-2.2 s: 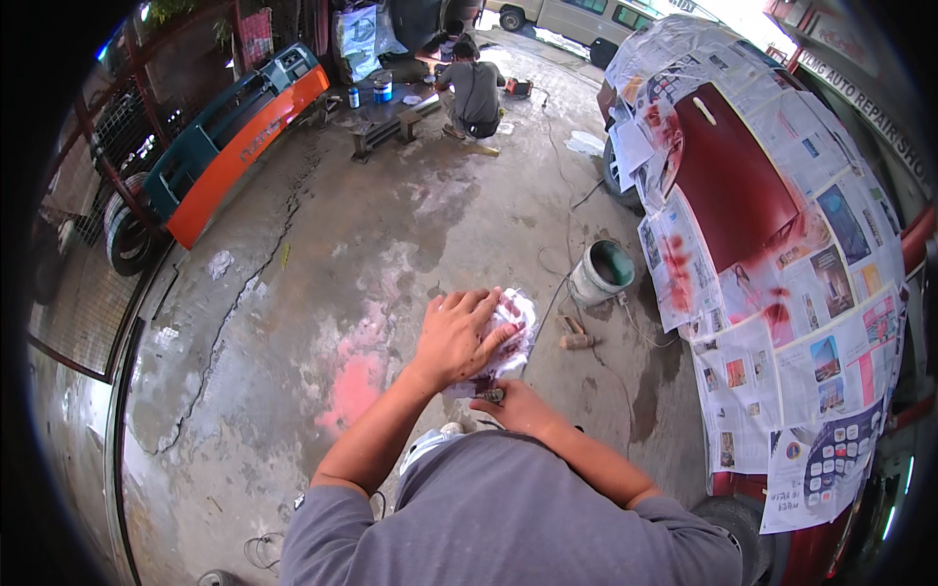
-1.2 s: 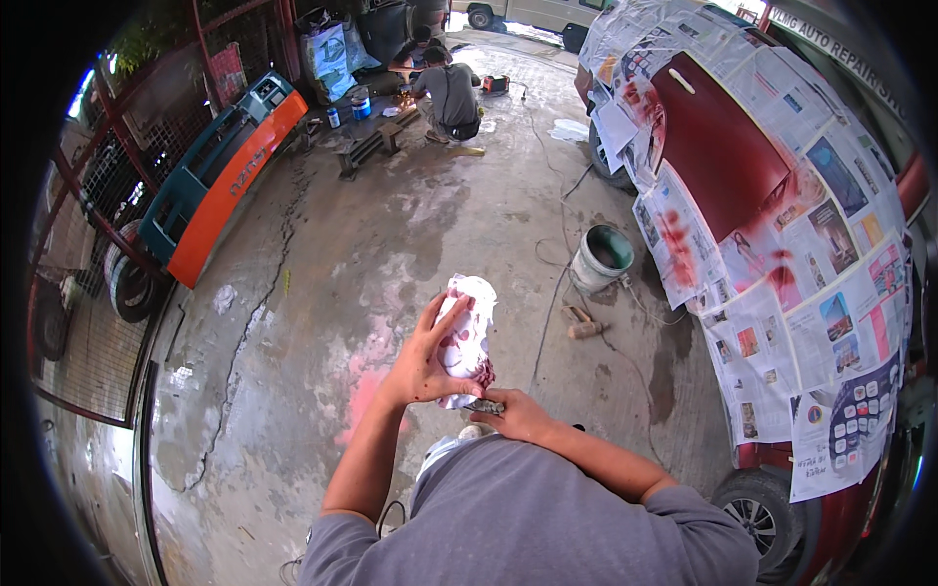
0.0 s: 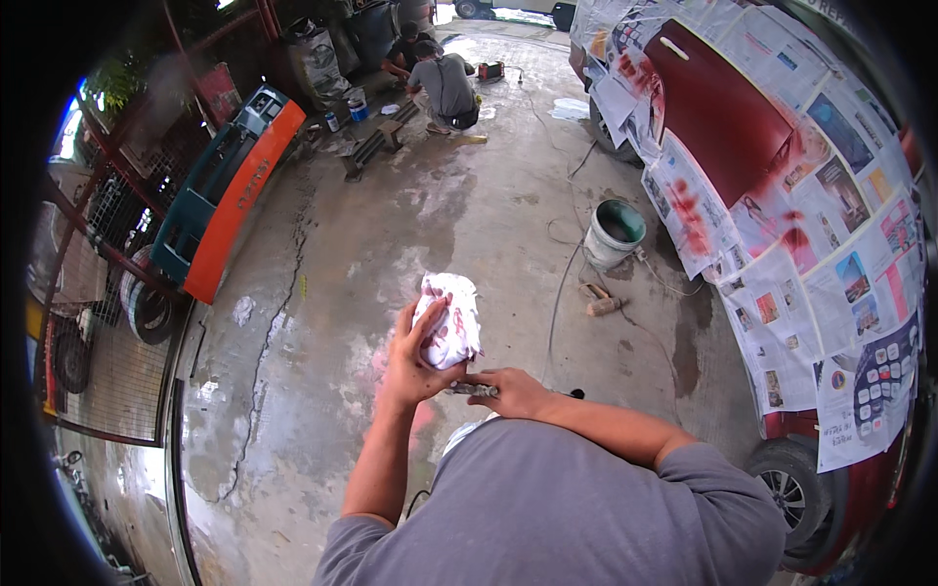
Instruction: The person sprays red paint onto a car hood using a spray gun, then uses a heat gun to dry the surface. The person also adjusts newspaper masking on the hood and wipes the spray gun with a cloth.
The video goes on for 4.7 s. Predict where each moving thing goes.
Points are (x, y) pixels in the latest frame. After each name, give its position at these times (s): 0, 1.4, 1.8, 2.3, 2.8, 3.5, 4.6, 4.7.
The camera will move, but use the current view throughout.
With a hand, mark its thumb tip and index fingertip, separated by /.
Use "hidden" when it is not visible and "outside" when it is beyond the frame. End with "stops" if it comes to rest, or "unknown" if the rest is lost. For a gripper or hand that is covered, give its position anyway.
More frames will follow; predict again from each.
metal spray gun with paint cup: (466, 385) (480, 390) (487, 386) (460, 376) (446, 342) (457, 318) (483, 309) (492, 307)
paint-stained white cloth: (450, 319) (463, 325) (476, 318) (442, 296) (418, 227) (428, 306) (441, 324) (444, 325)
left hand: (465, 364)/(447, 300) (470, 365)/(451, 305) (476, 358)/(462, 296) (451, 347)/(444, 274) (380, 298)/(453, 241) (406, 292)/(458, 276) (451, 308)/(481, 303) (451, 309)/(480, 302)
right hand: (471, 401)/(460, 377) (477, 403)/(466, 381) (481, 400)/(471, 376) (478, 406)/(461, 383) (490, 385)/(462, 358) (487, 361)/(465, 342) (499, 363)/(486, 335) (505, 359)/(493, 330)

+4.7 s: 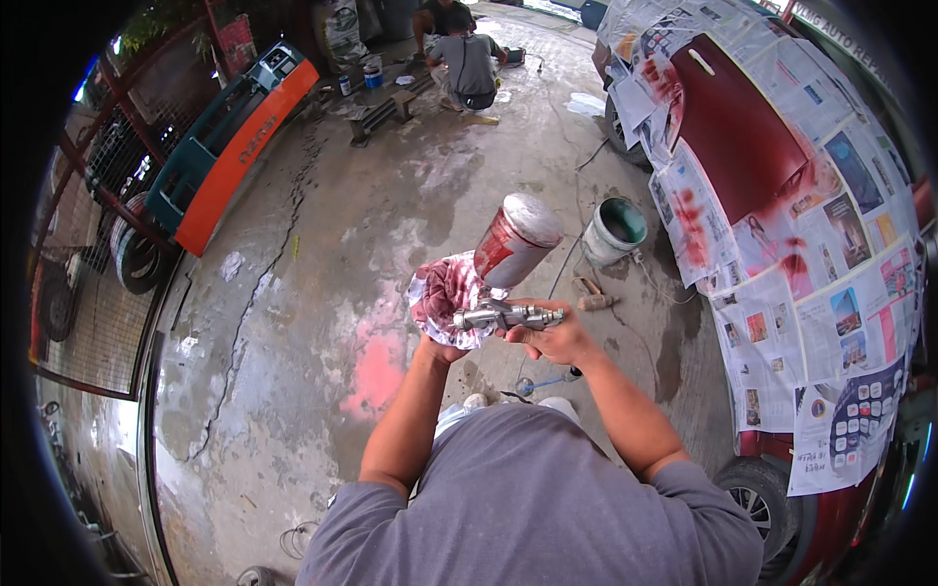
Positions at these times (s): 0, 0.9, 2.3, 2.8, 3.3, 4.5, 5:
metal spray gun with paint cup: (500, 284) (524, 291) (573, 142) (583, 132) (593, 146) (607, 184) (615, 195)
paint-stained white cloth: (444, 297) (492, 294) (550, 146) (570, 124) (587, 135) (593, 184) (602, 191)
worn orange heat gun: (594, 300) (594, 300) (594, 300) (594, 300) (594, 300) (599, 297) (671, 203)
left hand: (453, 282)/(484, 279) (509, 282)/(490, 296) (557, 165)/(561, 156) (571, 134)/(575, 133) (585, 146)/(592, 144) (593, 186)/(596, 187) (602, 196)/(602, 195)
right hand: (508, 338)/(498, 308) (515, 324)/(520, 303) (556, 139)/(572, 138) (568, 136)/(582, 145) (564, 260)/(560, 270) (592, 293)/(593, 293) (655, 197)/(660, 196)

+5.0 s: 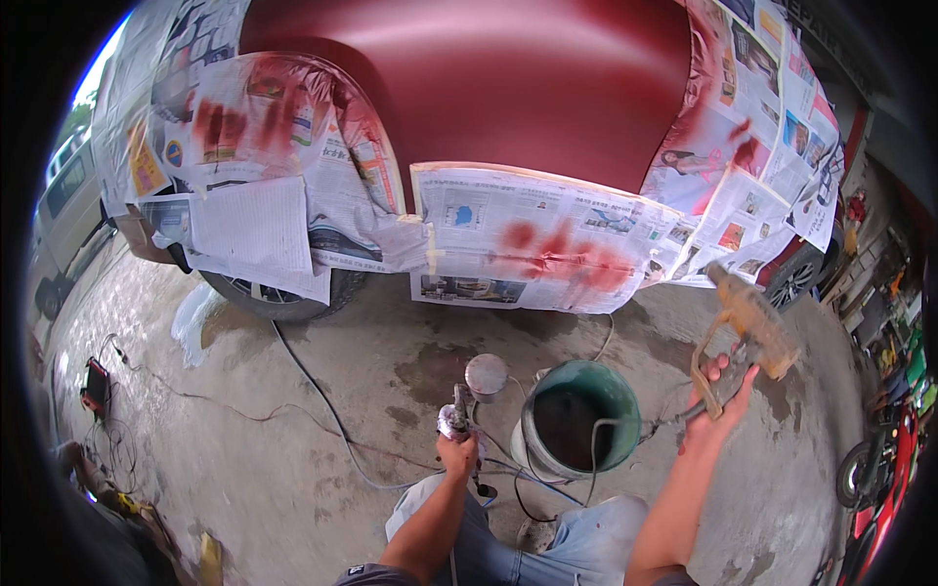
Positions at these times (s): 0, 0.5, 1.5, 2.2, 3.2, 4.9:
metal spray gun with paint cup: (469, 398) (451, 407) (424, 409) (434, 408) stops
paint-stained white cloth: (453, 426) (437, 433) (415, 440) stops
worn orange heat gun: (749, 328) (646, 309) (678, 329) (669, 328) (606, 319) (674, 328)
left hand: (471, 433)/(462, 429) (454, 441)/(446, 435) (428, 446)/(424, 436) (436, 445)/(432, 438) stops
right hand: (751, 367)/(734, 348) (604, 357)/(617, 337) (623, 344)/(642, 336) (613, 348)/(631, 337) (562, 357)/(569, 352) (622, 351)/(641, 340)

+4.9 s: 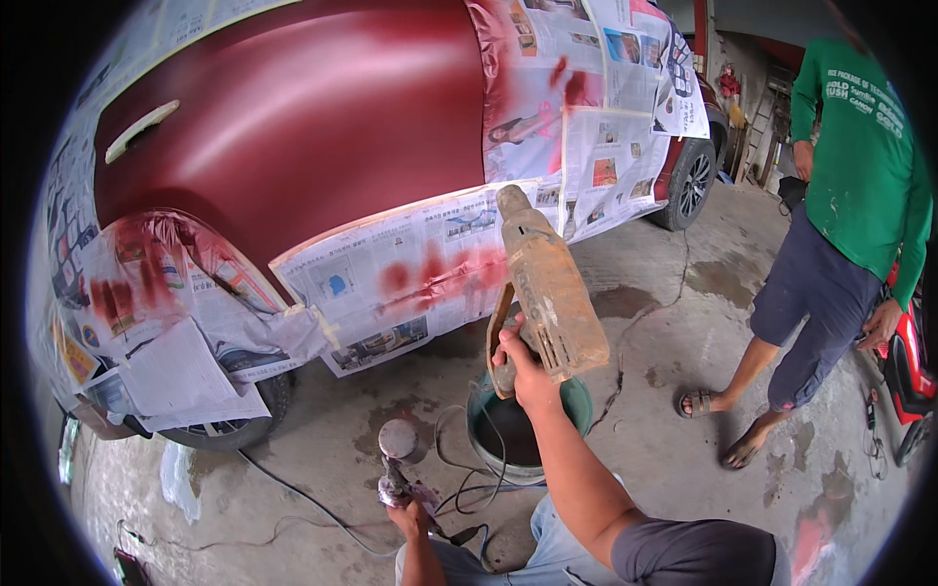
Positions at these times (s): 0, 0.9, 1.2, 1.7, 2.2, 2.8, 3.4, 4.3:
worn orange heat gun: (545, 292) (456, 317) (430, 333) (533, 281) (552, 279) (461, 312) (424, 335) (546, 277)
right hand: (500, 339)/(515, 319) (431, 377)/(435, 355) (418, 392)/(419, 368) (493, 327)/(504, 313) (511, 324)/(522, 312) (439, 372)/(444, 357) (414, 391)/(417, 378) (501, 321)/(518, 306)

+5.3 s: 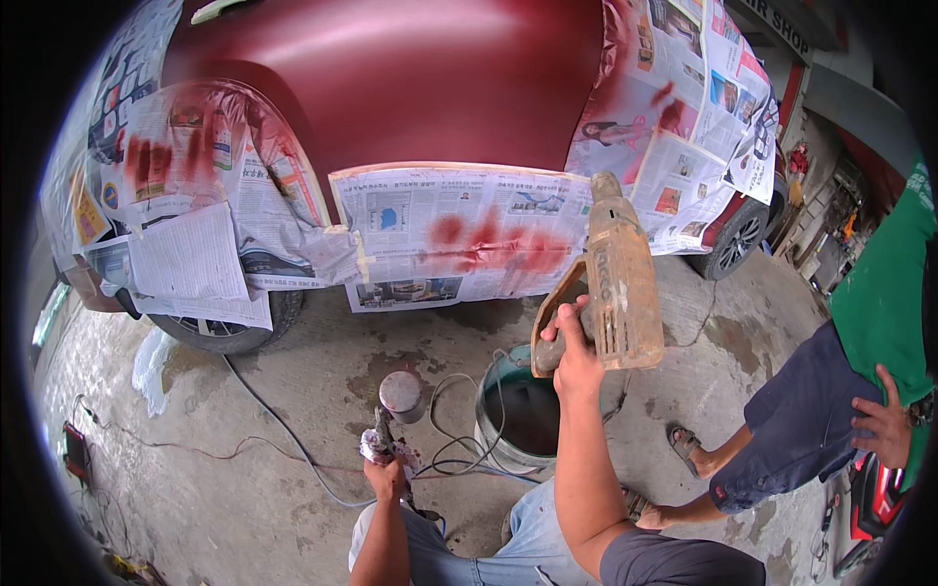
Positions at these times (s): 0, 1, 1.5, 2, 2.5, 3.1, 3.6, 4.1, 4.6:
metal spray gun with paint cup: (388, 418) (388, 418) (385, 421) (383, 421) (379, 418) (375, 416) (385, 418) (368, 420) (374, 421)
worn orange heat gun: (616, 281) (611, 282) (606, 284) (570, 281) (513, 291) (624, 285) (553, 288) (498, 293) (492, 297)
right hand: (562, 309)/(579, 298) (556, 309)/(573, 302) (553, 311)/(571, 301) (519, 322)/(532, 311) (477, 346)/(486, 322) (564, 312)/(580, 302) (506, 343)/(517, 322) (468, 357)/(473, 338) (467, 355)/(472, 335)

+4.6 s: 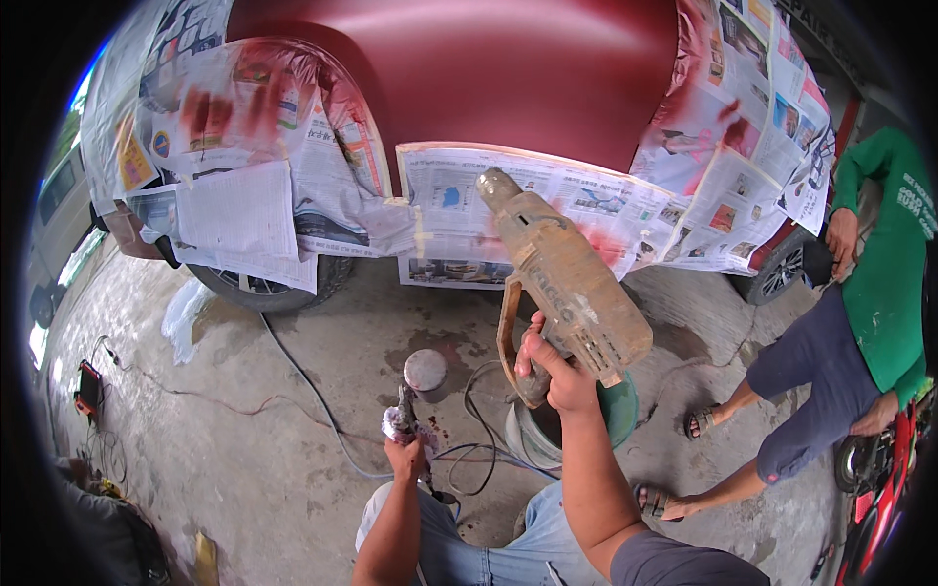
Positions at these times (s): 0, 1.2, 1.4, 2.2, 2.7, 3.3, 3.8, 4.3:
metal spray gun with paint cup: (410, 396) (421, 394) (419, 393) (415, 384) (418, 385) (402, 388) (394, 382) (415, 372)
paint-stained white cloth: (397, 425) (407, 424) (407, 423) (413, 423) (422, 428) (395, 424) (398, 428) (410, 415)
worn orange heat gun: (563, 284) (707, 299) (706, 297) (697, 300) (691, 299) (686, 297) (655, 293) (701, 314)
left hand: (416, 435)/(410, 429) (426, 435)/(421, 428) (422, 434)/(418, 428) (425, 425)/(420, 427) (427, 426)/(424, 427) (410, 430)/(406, 419) (409, 430)/(407, 422) (418, 408)/(413, 411)
right hand: (531, 338)/(537, 319) (659, 315)/(665, 311) (655, 315)/(663, 309) (652, 315)/(658, 314) (646, 318)/(651, 315) (635, 315)/(646, 309) (612, 315)/(618, 306) (663, 331)/(669, 325)

